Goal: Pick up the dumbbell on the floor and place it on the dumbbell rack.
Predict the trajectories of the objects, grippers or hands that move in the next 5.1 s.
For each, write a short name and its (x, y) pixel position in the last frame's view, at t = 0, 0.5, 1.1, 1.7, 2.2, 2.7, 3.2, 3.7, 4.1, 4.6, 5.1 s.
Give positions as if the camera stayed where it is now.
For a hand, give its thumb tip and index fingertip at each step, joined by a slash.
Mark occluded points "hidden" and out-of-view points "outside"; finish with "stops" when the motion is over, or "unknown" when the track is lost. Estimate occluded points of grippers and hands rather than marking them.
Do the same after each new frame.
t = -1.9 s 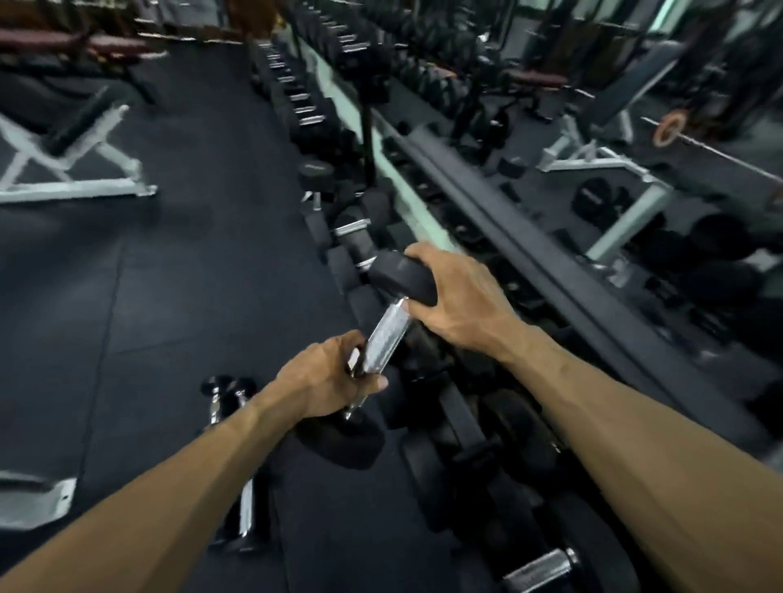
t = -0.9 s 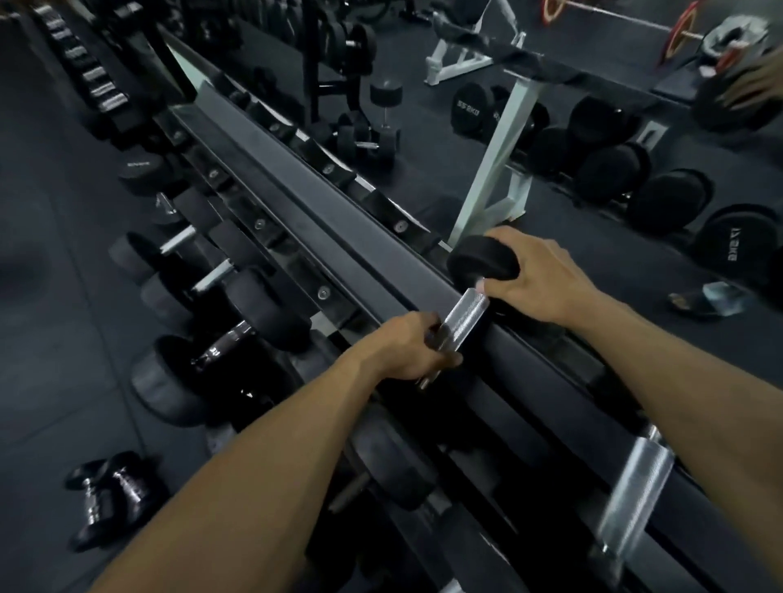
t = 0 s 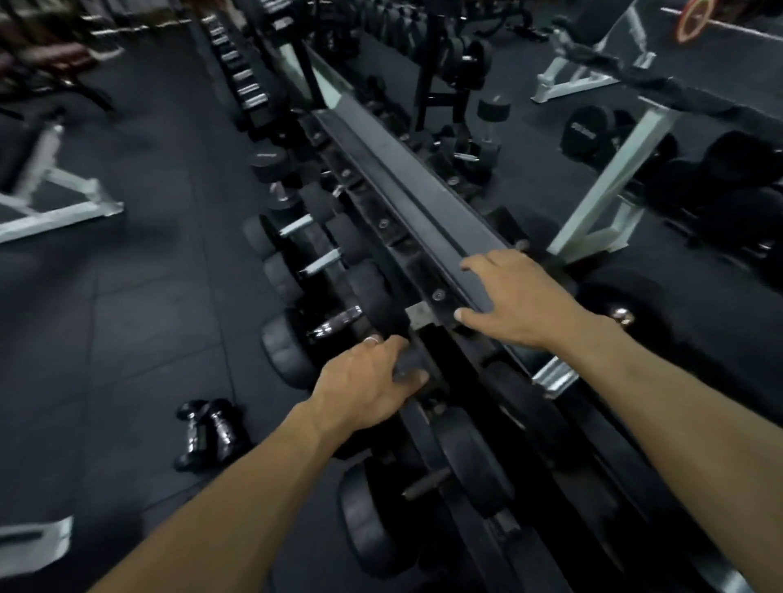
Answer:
thin-headed black dumbbell with straight chrome handle: (225, 529) (225, 529) (225, 529) (226, 519) (242, 516) (201, 493) (140, 406) (286, 275) (438, 254) (482, 255) (475, 243)
left hand: (427, 368)/(408, 342) (191, 452)/(181, 437) (161, 530)/(156, 523) (236, 522)/(225, 523) (249, 518)/(242, 513) (215, 493)/(207, 487) (160, 402)/(155, 390) (303, 273)/(297, 265) (454, 257)/(448, 245) (497, 252)/(494, 239) (468, 234)/(459, 230)
right hand: (452, 312)/(462, 263) (203, 410)/(208, 365) (172, 500)/(175, 468) (228, 513)/(224, 492) (242, 495)/(236, 491) (207, 465)/(200, 460) (161, 369)/(152, 361) (311, 238)/(305, 229) (469, 221)/(466, 215) (516, 228)/(514, 220) (474, 198)/(487, 171)

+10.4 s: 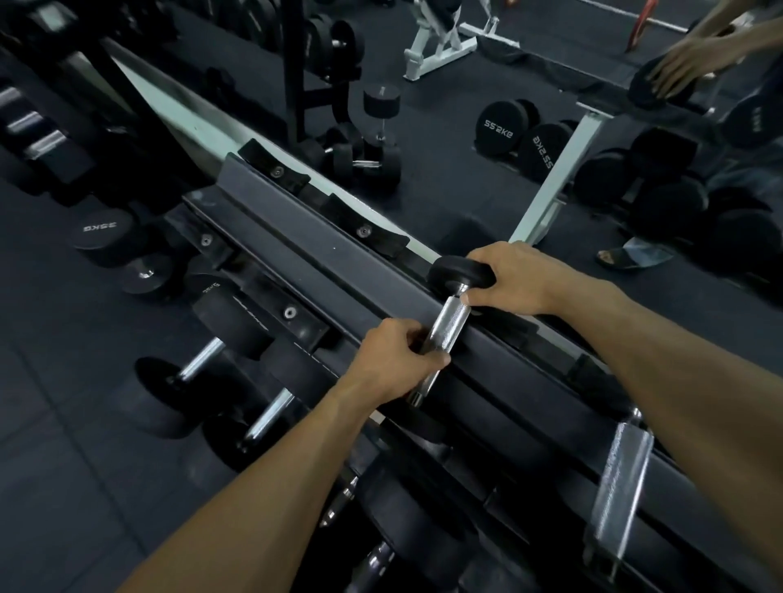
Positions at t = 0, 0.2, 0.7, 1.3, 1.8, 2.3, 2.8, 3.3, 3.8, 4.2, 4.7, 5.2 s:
thin-headed black dumbbell with straight chrome handle: (439, 345) (429, 347) (407, 348) stops
small black dumbbell with contoured chrome handle: outside outside outside outside outside outside outside outside (102, 415) (249, 285) (323, 247) (314, 243)
left hand: (449, 355)/(435, 350) (407, 339)/(392, 326) (115, 512)/(100, 482) outside outside outside outside outside (118, 455)/(109, 416) (258, 330)/(250, 297) (316, 280)/(322, 254) (310, 263)/(302, 265)
right hand: (462, 300)/(467, 291) (417, 289)/(418, 238) (115, 439)/(113, 374) outside outside outside outside outside (95, 385)/(90, 358) (258, 256)/(253, 229) (340, 224)/(336, 199) (335, 221)/(344, 182)

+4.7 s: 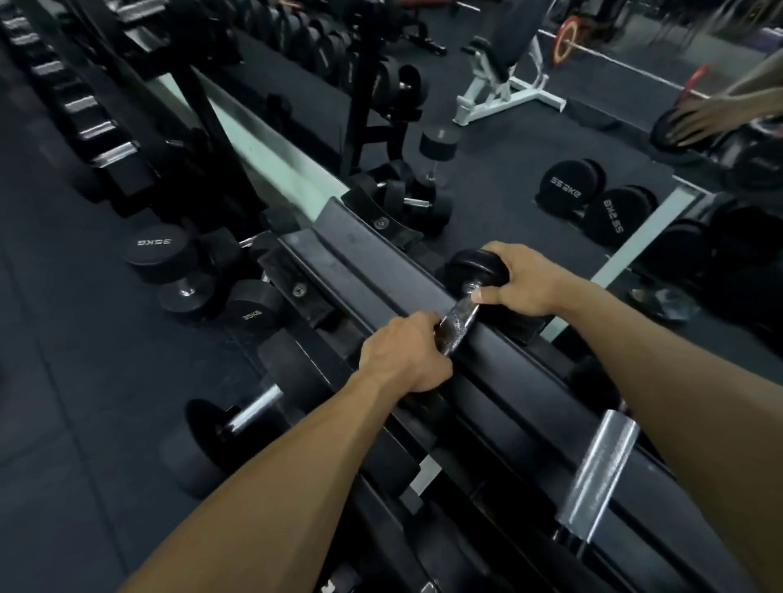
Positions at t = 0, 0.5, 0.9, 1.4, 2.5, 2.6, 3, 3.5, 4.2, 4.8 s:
small black dumbbell with contoured chrome handle: (454, 326) (450, 324) (435, 335) stops
small black dumbbell with contoured chrome handle: outside outside outside outside outside outside outside outside (123, 458) (294, 253)
left hand: (442, 365)/(445, 331) (447, 349)/(428, 345) (312, 413)/(296, 408) outside outside outside outside outside (134, 501)/(123, 505) (289, 284)/(286, 281)
right hand: (471, 300)/(469, 271) (467, 297)/(476, 251) (314, 343)/(310, 291) outside/(15, 568) outside outside outside outside (113, 419)/(101, 382) (298, 221)/(296, 190)

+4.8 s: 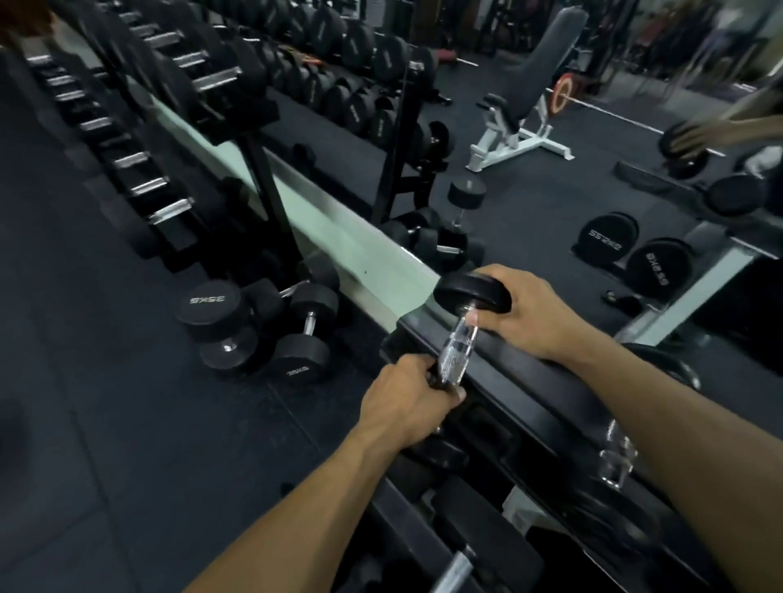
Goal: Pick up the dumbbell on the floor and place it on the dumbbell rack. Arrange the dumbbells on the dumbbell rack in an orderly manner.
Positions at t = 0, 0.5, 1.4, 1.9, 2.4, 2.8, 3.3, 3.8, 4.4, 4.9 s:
small black dumbbell with contoured chrome handle: (456, 351) (482, 312) (466, 315) (469, 320) stops
left hand: (461, 388)/(448, 380) (484, 338)/(465, 335) (476, 370)/(415, 304) (474, 375)/(414, 301) (536, 389)/(488, 315) (702, 528)/(576, 421) (674, 538)/(542, 454) (674, 548)/(544, 450) outside/(618, 522) outside
right hand: (465, 319)/(461, 288) (492, 288)/(496, 269) (497, 286)/(503, 270) (506, 294)/(514, 278) (571, 344)/(580, 313) (694, 401)/(704, 343) (663, 389)/(650, 359) (666, 391)/(654, 365) outside outside

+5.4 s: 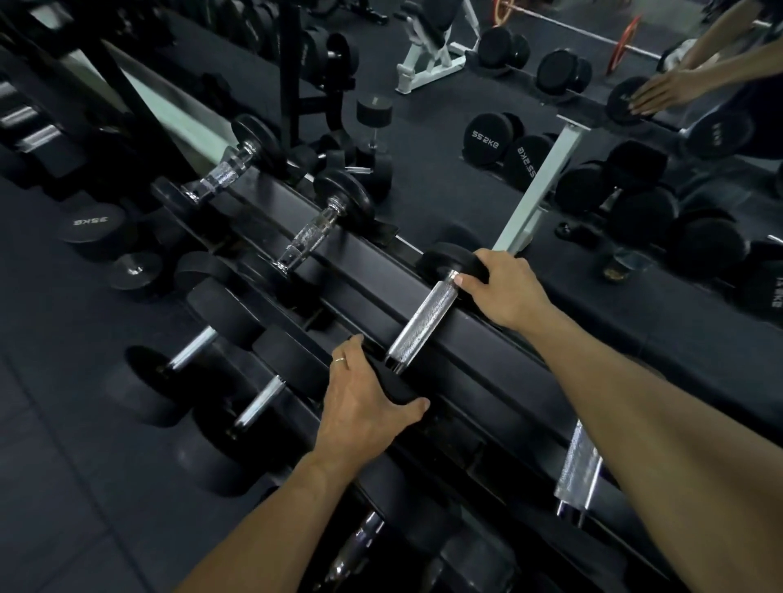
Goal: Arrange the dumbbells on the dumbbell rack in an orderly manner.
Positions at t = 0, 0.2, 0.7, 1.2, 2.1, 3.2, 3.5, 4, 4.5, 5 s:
thin-headed black dumbbell with straight chrome handle: (580, 466) (580, 466) (580, 466) (580, 466) (588, 452) stops
left hand: (432, 401)/(363, 328) (431, 403)/(365, 328) (430, 404)/(360, 326) (596, 515)/(488, 418) (618, 563)/(513, 455) outside/(672, 540) outside outside outside outside
right hand: (457, 273)/(465, 277) (462, 278)/(470, 279) (467, 301)/(484, 285) (615, 377)/(629, 337) (634, 394)/(625, 382) outside outside outside outside outside

